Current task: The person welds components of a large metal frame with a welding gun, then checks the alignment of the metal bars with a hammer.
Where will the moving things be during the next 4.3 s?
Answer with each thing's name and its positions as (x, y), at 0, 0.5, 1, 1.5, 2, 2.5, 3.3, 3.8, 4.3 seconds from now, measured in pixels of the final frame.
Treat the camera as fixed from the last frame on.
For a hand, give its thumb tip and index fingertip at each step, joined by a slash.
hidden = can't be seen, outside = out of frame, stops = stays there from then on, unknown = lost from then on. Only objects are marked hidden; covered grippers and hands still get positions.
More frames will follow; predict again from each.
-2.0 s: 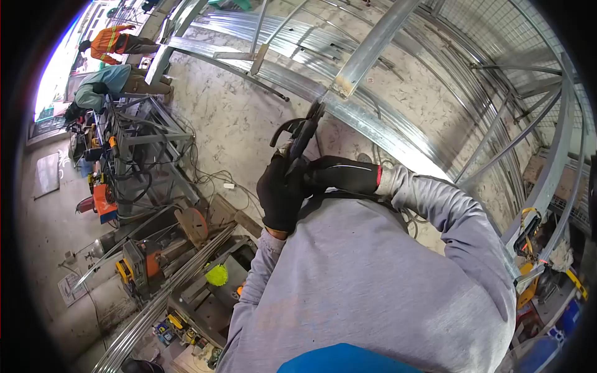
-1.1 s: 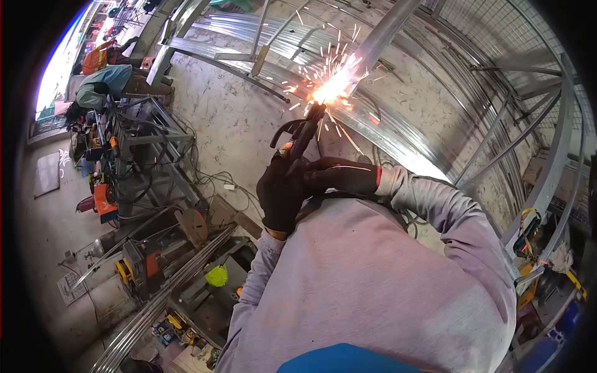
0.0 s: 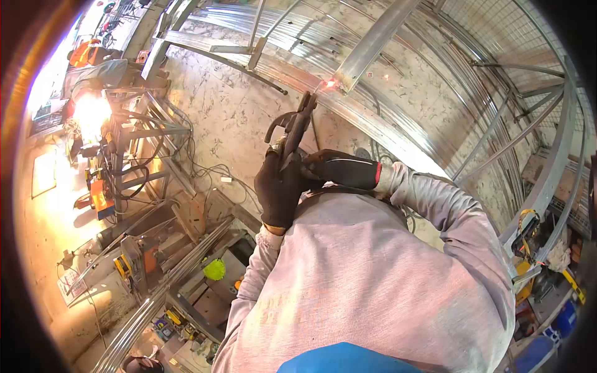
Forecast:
black welding electrode holder with cable: (297, 129) (297, 129) (298, 130) (273, 121) (415, 86) (482, 165) (475, 151) (484, 147) (483, 148)
chipping hammer: (241, 50) (241, 50) (241, 50) (241, 50) (241, 50) (241, 50) (252, 62) (281, 102) (312, 95)
left hand: (293, 156)/(285, 149) (294, 158)/(287, 147) (293, 156)/(286, 143) (276, 157)/(272, 139) (372, 127)/(360, 120) (237, 75)/(239, 53) (240, 69)/(245, 66) (286, 113)/(295, 112) (317, 115)/(313, 111)
right hand: (307, 168)/(299, 179) (306, 172)/(297, 181) (307, 171)/(298, 180) (309, 164)/(292, 166) (366, 143)/(366, 117) (476, 156)/(460, 147) (460, 144)/(446, 137) (470, 151)/(446, 135) (470, 154)/(448, 136)

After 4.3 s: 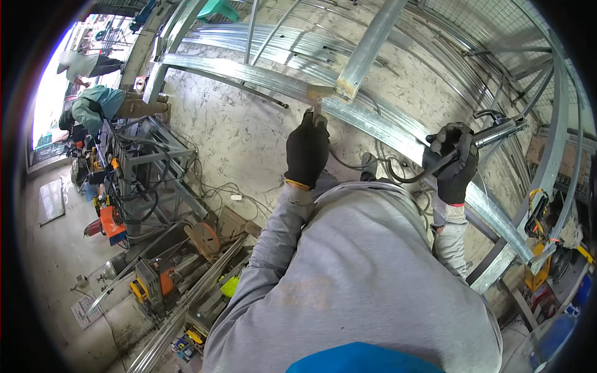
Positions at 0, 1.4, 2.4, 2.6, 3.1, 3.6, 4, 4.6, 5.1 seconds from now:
chipping hammer: (317, 105) (320, 105) (310, 106) (305, 106) (313, 104) (300, 98) (309, 101) (299, 95) (268, 80)
left hand: (324, 124)/(319, 121) (325, 123)/(320, 116) (318, 121)/(322, 125) (315, 121)/(325, 125) (320, 123)/(324, 129) (305, 113)/(314, 117) (310, 118)/(317, 121) (307, 116)/(315, 121) (262, 89)/(256, 88)

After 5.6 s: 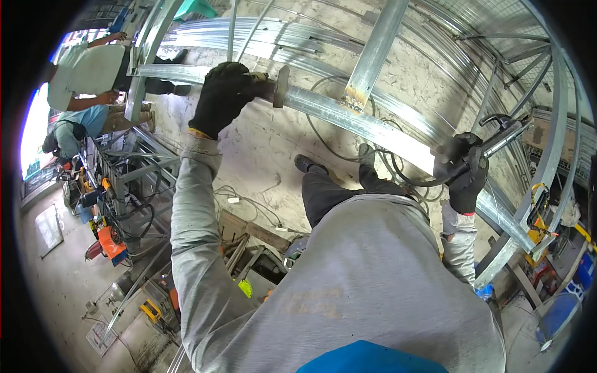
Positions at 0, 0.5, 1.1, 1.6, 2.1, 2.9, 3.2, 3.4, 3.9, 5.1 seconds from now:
black welding electrode holder with cable: (492, 145) (453, 119) (274, 168) (324, 161) (321, 168) (320, 164) (321, 166) (320, 164) (271, 171) (355, 140)
left hand: (252, 94)/(253, 79) (348, 180)/(348, 150) (303, 183)/(303, 168) (324, 189)/(310, 168) (322, 195)/(316, 189) (318, 194)/(313, 185) (319, 194)/(313, 180) (321, 193)/(315, 194) (297, 195)/(297, 187) (361, 174)/(356, 158)
right hand: (477, 152)/(462, 138) (406, 177)/(393, 144) (339, 190)/(328, 180) (348, 181)/(342, 169) (346, 173)/(343, 161) (346, 170)/(342, 157) (347, 170)/(344, 162) (343, 169)/(340, 160) (386, 179)/(370, 163) (479, 159)/(451, 145)

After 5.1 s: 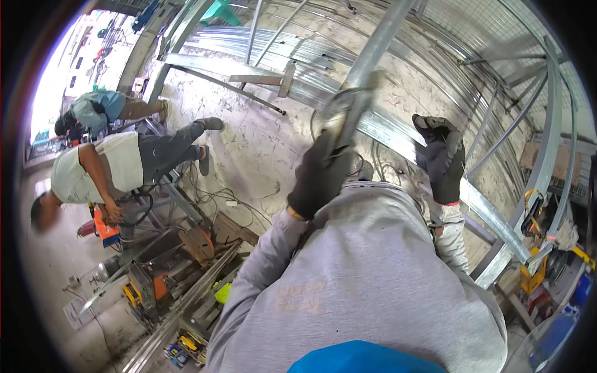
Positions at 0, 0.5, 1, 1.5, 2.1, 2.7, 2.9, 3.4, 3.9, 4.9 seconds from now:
black welding electrode holder with cable: (345, 121) (482, 166) (476, 148) (479, 145) (478, 146) (478, 147) (479, 148) (480, 147) (479, 145) (469, 150)
chipping hammer: (268, 80) (266, 79) (277, 89) (353, 138) (349, 123) (324, 106) (322, 105) (315, 100) (307, 101) (253, 107)
left hand: (349, 152)/(346, 139) (293, 92)/(294, 75) (273, 96)/(271, 97) (342, 157)/(336, 159) (324, 146)/(327, 142) (316, 135)/(315, 131) (317, 134)/(316, 131) (320, 134)/(320, 133) (313, 129)/(314, 134) (271, 115)/(275, 111)
right hand: (460, 140)/(434, 130) (493, 165)/(472, 147) (478, 147)/(456, 131) (472, 146)/(454, 130) (471, 143)/(451, 132) (472, 144)/(451, 133) (473, 147)/(452, 134) (473, 147)/(451, 136) (474, 148)/(453, 133) (469, 138)/(447, 129)

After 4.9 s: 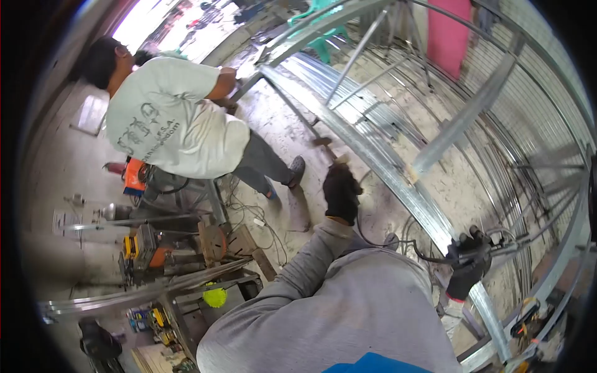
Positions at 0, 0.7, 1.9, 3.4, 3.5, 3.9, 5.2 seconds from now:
black welding electrode holder with cable: (487, 249) (496, 248) (489, 243) (496, 236) (497, 235) (495, 231) (485, 229)
chipping hammer: (330, 154) hidden (376, 114) (371, 119) (372, 118) (366, 115) (380, 120)
left hand: (343, 168)/(347, 165) (387, 184)/(398, 177) (367, 124)/(371, 118) (366, 126)/(364, 116) (365, 125)/(365, 118) (361, 122)/(362, 114) (367, 129)/(367, 121)
right hand: (490, 239)/(475, 227) (488, 244)/(477, 231) (483, 237)/(470, 229) (479, 247)/(478, 238) (482, 247)/(477, 238) (482, 244)/(474, 237) (485, 224)/(469, 224)

